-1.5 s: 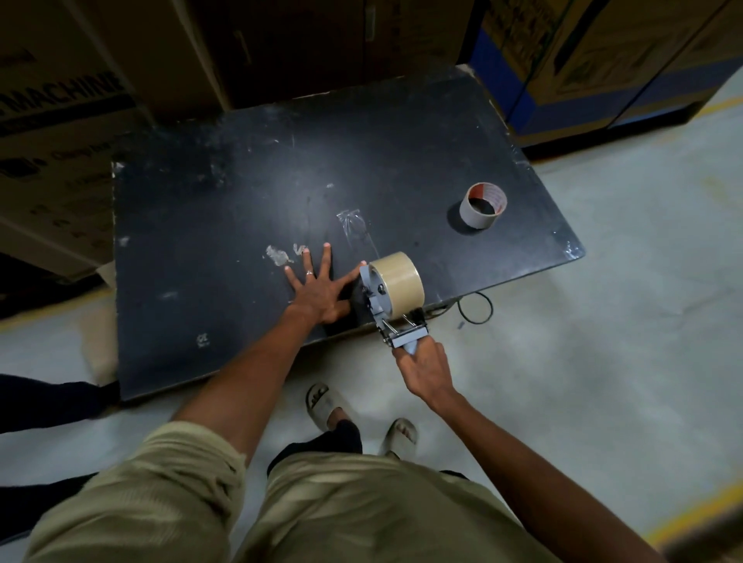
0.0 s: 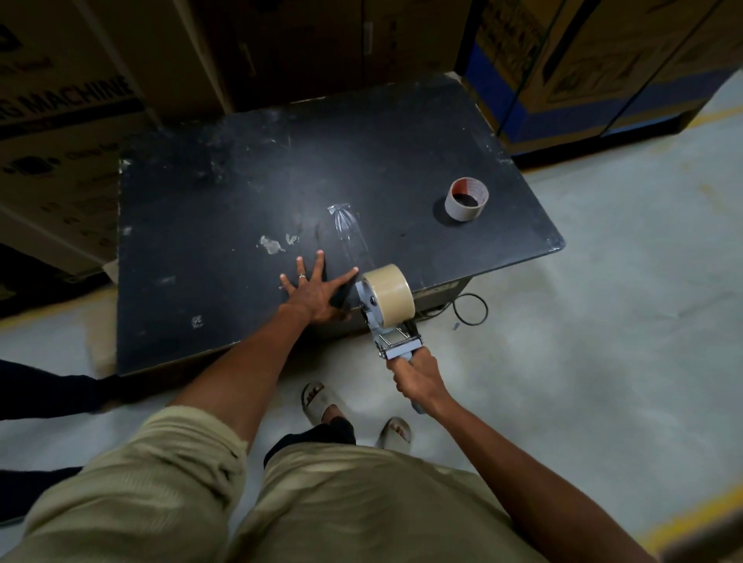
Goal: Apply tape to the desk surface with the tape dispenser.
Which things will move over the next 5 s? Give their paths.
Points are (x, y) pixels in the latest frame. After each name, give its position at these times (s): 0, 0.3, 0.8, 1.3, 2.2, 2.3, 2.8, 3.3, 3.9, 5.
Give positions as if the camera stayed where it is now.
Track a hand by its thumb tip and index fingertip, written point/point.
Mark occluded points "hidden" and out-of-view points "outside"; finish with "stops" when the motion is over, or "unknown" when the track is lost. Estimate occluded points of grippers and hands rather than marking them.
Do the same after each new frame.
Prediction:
handheld tape dispenser with tan tape roll: (388, 313) (390, 318) (386, 326) (415, 327) (380, 236) (375, 228) (352, 207) (346, 203) (354, 191) (366, 194)
left hand: (351, 318)/(353, 267) (350, 318)/(353, 267) (348, 320)/(353, 268) (349, 322)/(350, 267) (328, 218)/(332, 206) (323, 211)/(327, 200) (312, 200)/(304, 192) (302, 193)/(301, 188) (305, 193)/(300, 186) (321, 191)/(329, 184)
right hand: (390, 364)/(390, 369) (393, 370)/(392, 376) (394, 373)/(399, 376) (409, 376)/(416, 383) (367, 264)/(364, 271) (363, 256)/(361, 263) (349, 235)/(347, 238) (347, 233)/(345, 235) (357, 219)/(358, 221) (378, 223)/(379, 228)

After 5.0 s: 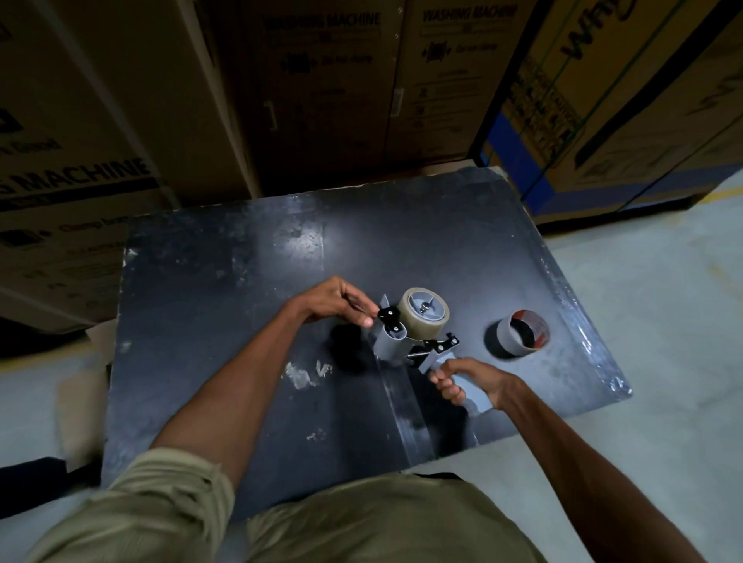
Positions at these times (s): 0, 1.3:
handheld tape dispenser with tan tape roll: (420, 335) (419, 233)
left hand: (366, 326)/(375, 314) (323, 306)/(329, 299)
right hand: (434, 377)/(434, 380) (413, 263)/(414, 266)

